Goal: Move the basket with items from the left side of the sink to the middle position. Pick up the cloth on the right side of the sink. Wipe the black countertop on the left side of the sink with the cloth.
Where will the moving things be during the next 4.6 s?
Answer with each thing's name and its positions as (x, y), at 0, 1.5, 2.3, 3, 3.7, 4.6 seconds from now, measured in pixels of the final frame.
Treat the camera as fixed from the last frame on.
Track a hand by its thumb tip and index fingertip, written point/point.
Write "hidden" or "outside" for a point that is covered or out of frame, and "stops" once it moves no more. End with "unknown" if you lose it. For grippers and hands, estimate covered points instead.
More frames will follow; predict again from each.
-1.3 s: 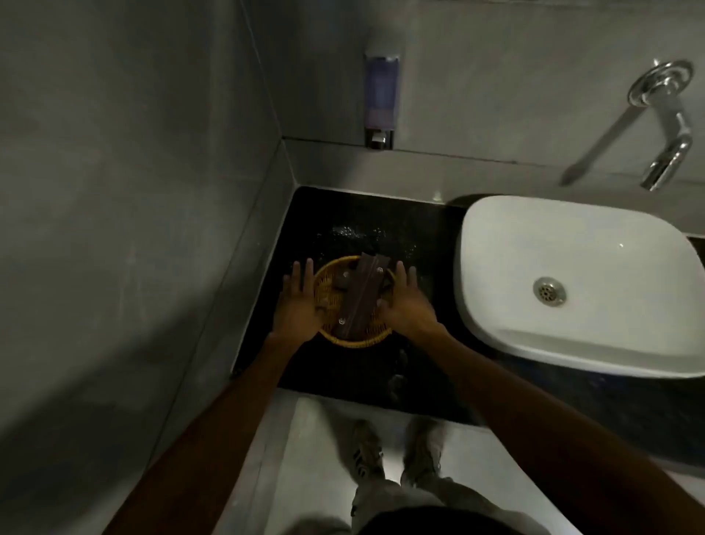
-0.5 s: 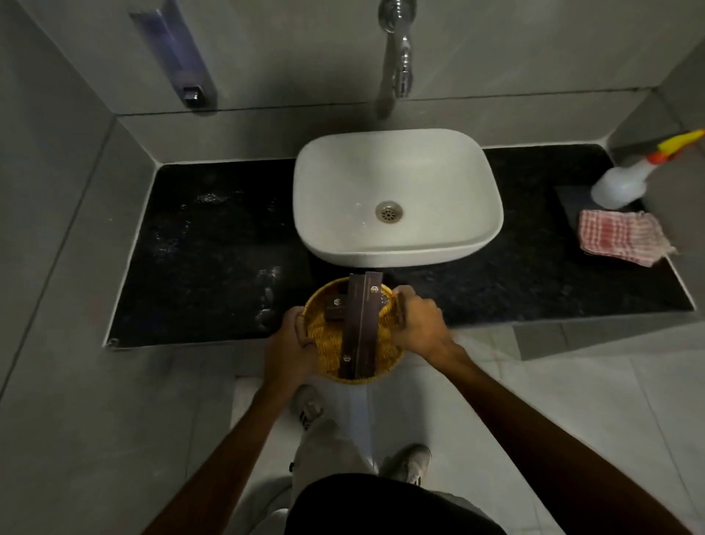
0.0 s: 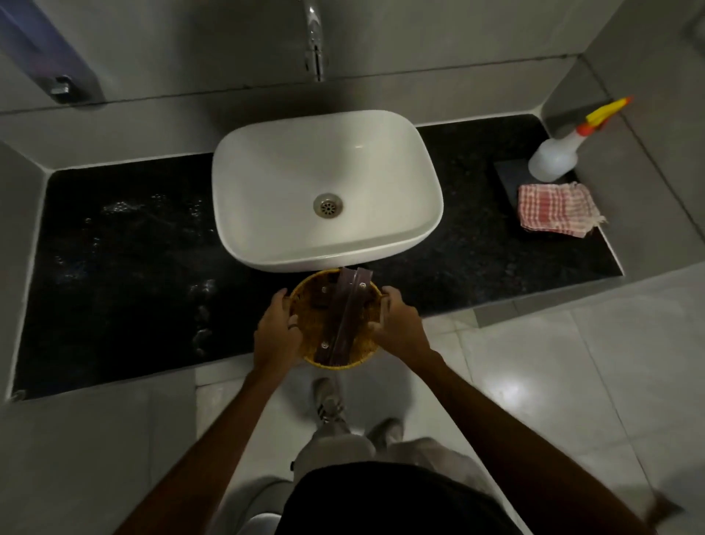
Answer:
red and white checked cloth: (559, 208) (564, 142) (160, 327) (184, 318) (192, 258) (121, 178)
left hand: (296, 322)/(286, 293) (535, 142)/(530, 145) (160, 306)/(166, 300) (137, 306)/(127, 282) stops
right hand: (370, 319)/(383, 292) (566, 143)/(553, 153) (209, 317)/(217, 307) (187, 300)/(232, 302) (191, 251)/(236, 250) (123, 197)/(122, 175)

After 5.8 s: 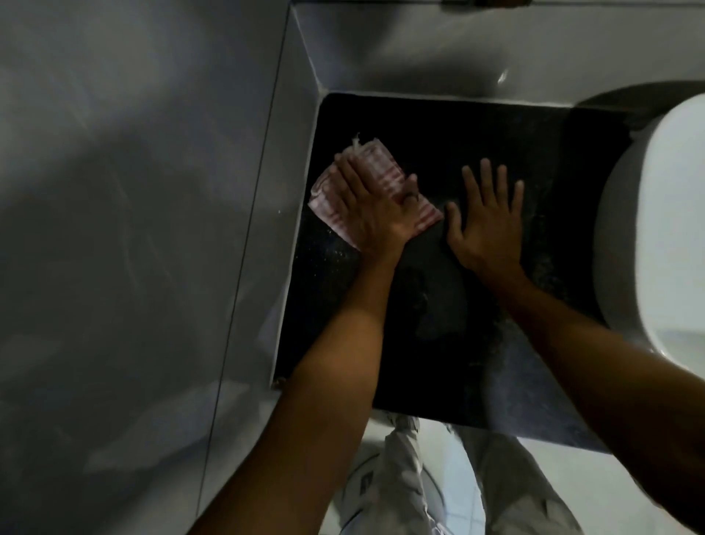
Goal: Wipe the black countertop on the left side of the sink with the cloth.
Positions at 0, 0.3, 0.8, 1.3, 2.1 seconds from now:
red and white checked cloth: (371, 195) (339, 246) (316, 357) (429, 388) (446, 378)
left hand: (408, 186)/(349, 168) (363, 242)/(314, 223) (331, 352)/(288, 333) (450, 389)/(432, 347) (465, 385)/(466, 335)
right hand: (455, 208)/(474, 172) (457, 207)/(475, 171) (458, 209)/(476, 173) (452, 212)/(474, 176) (477, 243)/(464, 230)

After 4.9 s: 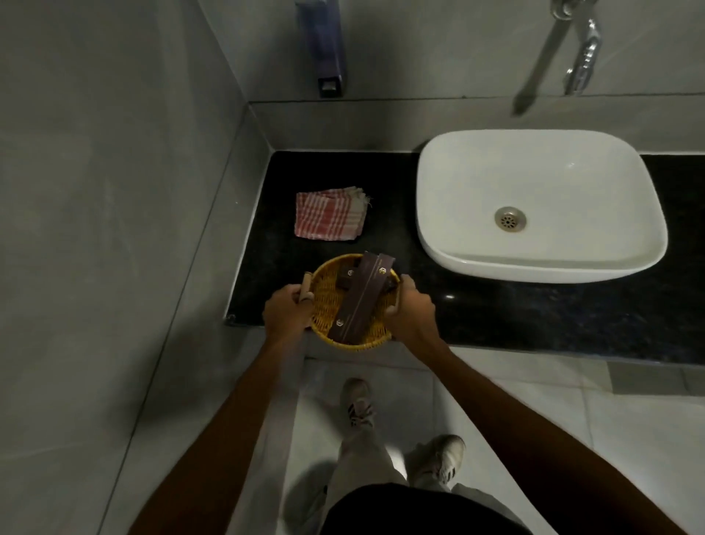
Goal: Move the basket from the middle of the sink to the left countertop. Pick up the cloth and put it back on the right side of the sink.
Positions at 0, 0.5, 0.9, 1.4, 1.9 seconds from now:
round yellow wicker basket with brown boxes: (355, 300) (317, 281) (317, 281) (317, 281) hidden
red and white checked cloth: (331, 214) (331, 214) (331, 212) (525, 205) outside
left hand: (310, 295)/(306, 293) (281, 242)/(270, 240) (319, 213)/(313, 208) (503, 207)/(502, 185) outside
right hand: (393, 307)/(394, 285) (354, 234)/(372, 228) (345, 201)/(358, 208) (553, 195)/(554, 180) outside

